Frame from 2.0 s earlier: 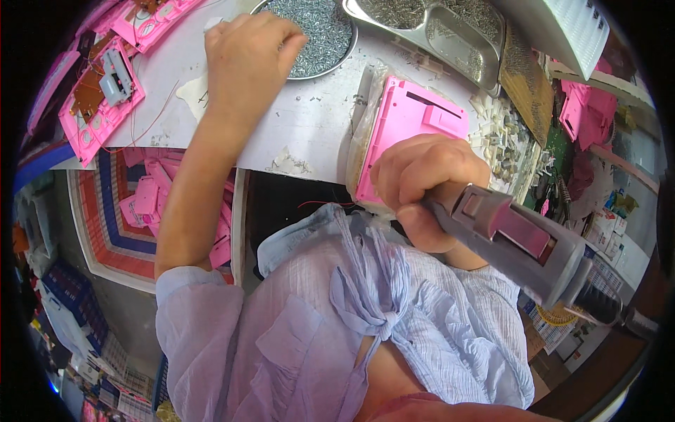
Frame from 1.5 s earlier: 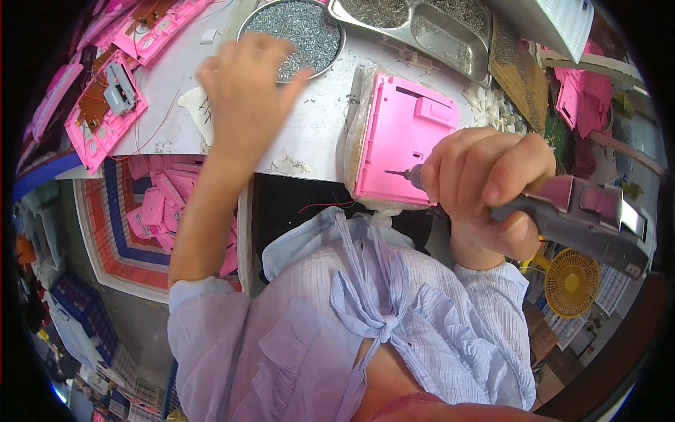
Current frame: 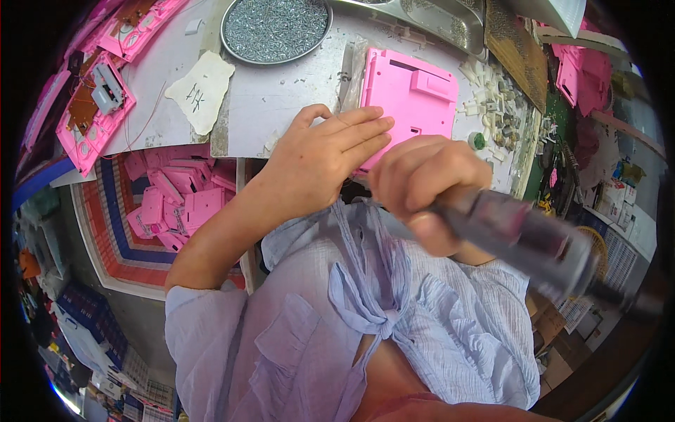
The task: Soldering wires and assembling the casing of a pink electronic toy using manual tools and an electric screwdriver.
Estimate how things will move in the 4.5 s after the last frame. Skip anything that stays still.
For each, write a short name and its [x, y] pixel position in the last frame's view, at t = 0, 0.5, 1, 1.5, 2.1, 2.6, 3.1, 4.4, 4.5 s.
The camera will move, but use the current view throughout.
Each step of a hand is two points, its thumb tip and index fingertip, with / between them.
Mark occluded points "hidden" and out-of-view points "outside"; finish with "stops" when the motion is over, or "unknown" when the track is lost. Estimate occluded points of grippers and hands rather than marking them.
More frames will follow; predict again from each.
grey electric screwdriver: [517, 241] [608, 198] [576, 151] [603, 201] [613, 142] [621, 134] hidden hidden hidden
closed pink toy casing: [406, 114] [431, 117] [431, 117] [418, 126] [201, 219] [204, 213] [208, 207] stops
left hand: [354, 166]/[384, 137] [403, 149]/[435, 126] [400, 144]/[426, 124] [413, 94]/[421, 72] [195, 225]/[199, 229] unknown
right hand: [404, 225]/[417, 197] [580, 188]/[571, 146] [518, 116]/[511, 106] [558, 181]/[543, 151] [590, 130]/[574, 101] [597, 132]/[571, 88] [590, 116]/[616, 106] [430, 144]/[441, 126] [427, 156]/[437, 134]

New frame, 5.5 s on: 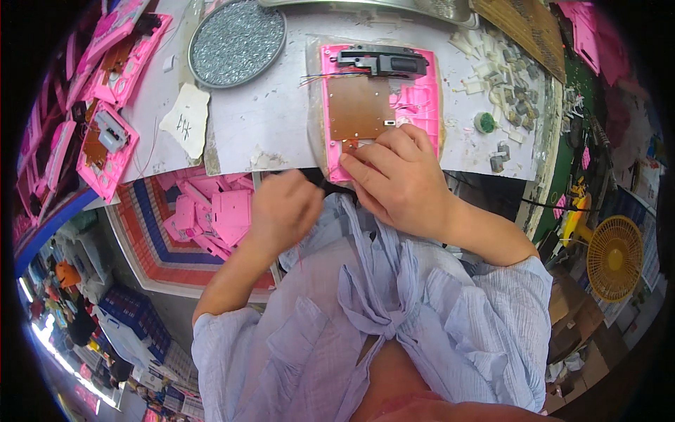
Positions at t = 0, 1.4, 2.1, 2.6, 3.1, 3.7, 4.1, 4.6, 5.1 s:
open pink toy casing with circuit board: [380, 111] [376, 118] [379, 110] [380, 108] [394, 105] [394, 105] [394, 105] [379, 109] [368, 111]
white plastic latch with pin: hidden hidden hidden hidden [480, 83] [502, 104] [448, 148] [460, 162] [467, 159]
small metal coil spring: hidden hidden hidden hidden hidden hidden [407, 142] [434, 160] [440, 152]
left hand: [319, 198]/[312, 200] [335, 197]/[337, 186] [332, 190]/[334, 176] [329, 188]/[332, 175] [353, 102]/[357, 86] outside [392, 140]/[406, 140] [411, 113]/[404, 97] [407, 109]/[397, 100]

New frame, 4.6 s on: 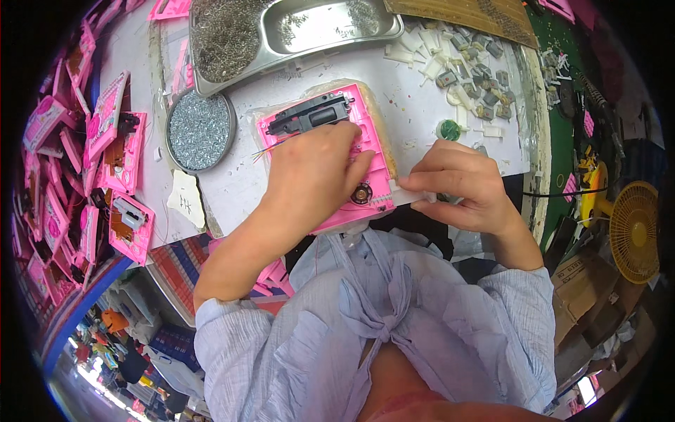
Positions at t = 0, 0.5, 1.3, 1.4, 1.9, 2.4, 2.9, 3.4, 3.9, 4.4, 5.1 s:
white plastic latch with pin: [409, 193] [420, 186] [426, 148] [428, 146] [382, 167] [360, 168] [365, 165] stops
small metal coil spring: [382, 198] [389, 187] [396, 145] [399, 143] hidden hidden hidden hidden hidden hidden hidden
small grey motor with white cam: hidden hidden hidden hidden hidden hidden [501, 81] [433, 118] [494, 134] [522, 145] [459, 132]
left hand: [361, 151]/[351, 137] [362, 145]/[350, 138] [353, 167]/[350, 158] [366, 164]/[361, 151] [324, 162]/[323, 156] [335, 159]/[329, 158] [309, 176]/[308, 151] [429, 122]/[410, 129] [490, 23]/[472, 16] [482, 18]/[467, 11] [498, 70]/[500, 53]
right hand: [416, 205]/[404, 182] [424, 198]/[416, 173] [429, 161]/[430, 138] [430, 158]/[432, 135] [398, 176]/[391, 160] [376, 178]/[370, 160] [498, 85]/[505, 84] [436, 137]/[444, 113] [505, 150]/[508, 138] [516, 165]/[522, 144] [464, 139]/[454, 114]

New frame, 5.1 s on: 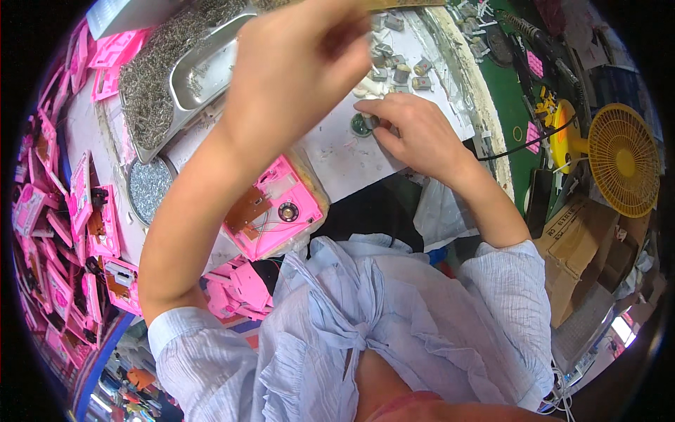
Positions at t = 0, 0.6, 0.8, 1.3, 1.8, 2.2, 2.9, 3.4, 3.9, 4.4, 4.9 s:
small grey motor with white cam: [373, 121] [312, 190] [298, 197] [298, 205] [293, 219] [283, 136] [269, 163] stops
left hand: [363, 44]/[360, 26] [302, 217]/[284, 199] [298, 218]/[277, 202] [290, 223]/[277, 218] [284, 226]/[275, 220] [286, 191]/[281, 181] [246, 215]/[237, 213] [240, 224]/[220, 220] [246, 188]/[232, 185] [243, 174]/[235, 173] [225, 182]/[220, 186]
right hand: [382, 126]/[363, 105] [319, 215]/[289, 174] [309, 222]/[277, 184] [316, 219]/[284, 189] [318, 218]/[289, 214] [299, 147]/[279, 126] [285, 158]/[272, 148] [249, 180]/[234, 180] [255, 161]/[248, 155] [250, 156]/[254, 146] [260, 157]/[258, 148]

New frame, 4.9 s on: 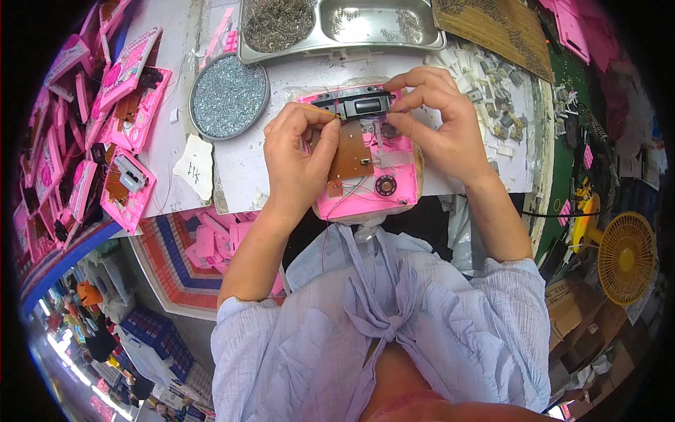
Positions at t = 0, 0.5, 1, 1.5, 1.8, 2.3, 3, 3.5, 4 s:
black-handled soldering iron: hidden hidden hidden hidden hidden hidden hidden [603, 147] [549, 185]
left hand: [335, 124]/[328, 126] [336, 130]/[330, 126] [313, 127]/[309, 125] [373, 133]/[376, 110] [331, 131]/[331, 125] [372, 139]/[378, 104] [385, 134]/[383, 129] [381, 141]/[378, 134] [377, 142]/[375, 135]
right hand: [394, 121]/[398, 113] [361, 124]/[366, 113] [369, 128]/[375, 122] [383, 127]/[391, 119] [387, 125]/[393, 116] [387, 135]/[391, 125] [415, 145]/[421, 139] [607, 160]/[606, 153] [551, 195]/[552, 180]

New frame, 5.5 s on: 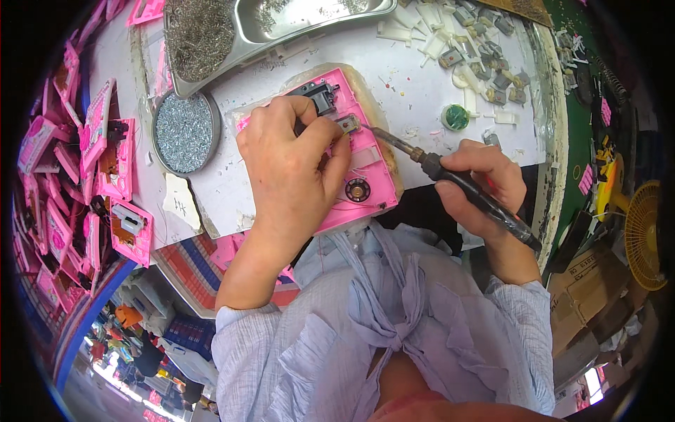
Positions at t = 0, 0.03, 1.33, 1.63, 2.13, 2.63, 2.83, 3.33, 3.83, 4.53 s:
black-handled soldering iron: [456, 179] [454, 179] [460, 174] [450, 180] [447, 181] [453, 180] [454, 180] [458, 179] [455, 165] [443, 168]
left hand: [339, 143]/[333, 137] [339, 143]/[333, 137] [337, 145]/[331, 137] [337, 145]/[331, 138] [338, 144]/[330, 136] [337, 143]/[330, 135] [337, 144]/[329, 137] [337, 146]/[330, 138] [333, 135]/[337, 121] [336, 133]/[337, 124]
right hand: [436, 185]/[447, 160] [434, 185]/[444, 161] [438, 179]/[451, 153] [430, 185]/[439, 161] [426, 186]/[434, 163] [431, 184]/[443, 159] [430, 184]/[442, 159] [437, 183]/[448, 159] [432, 170]/[445, 142] [421, 173]/[431, 150]

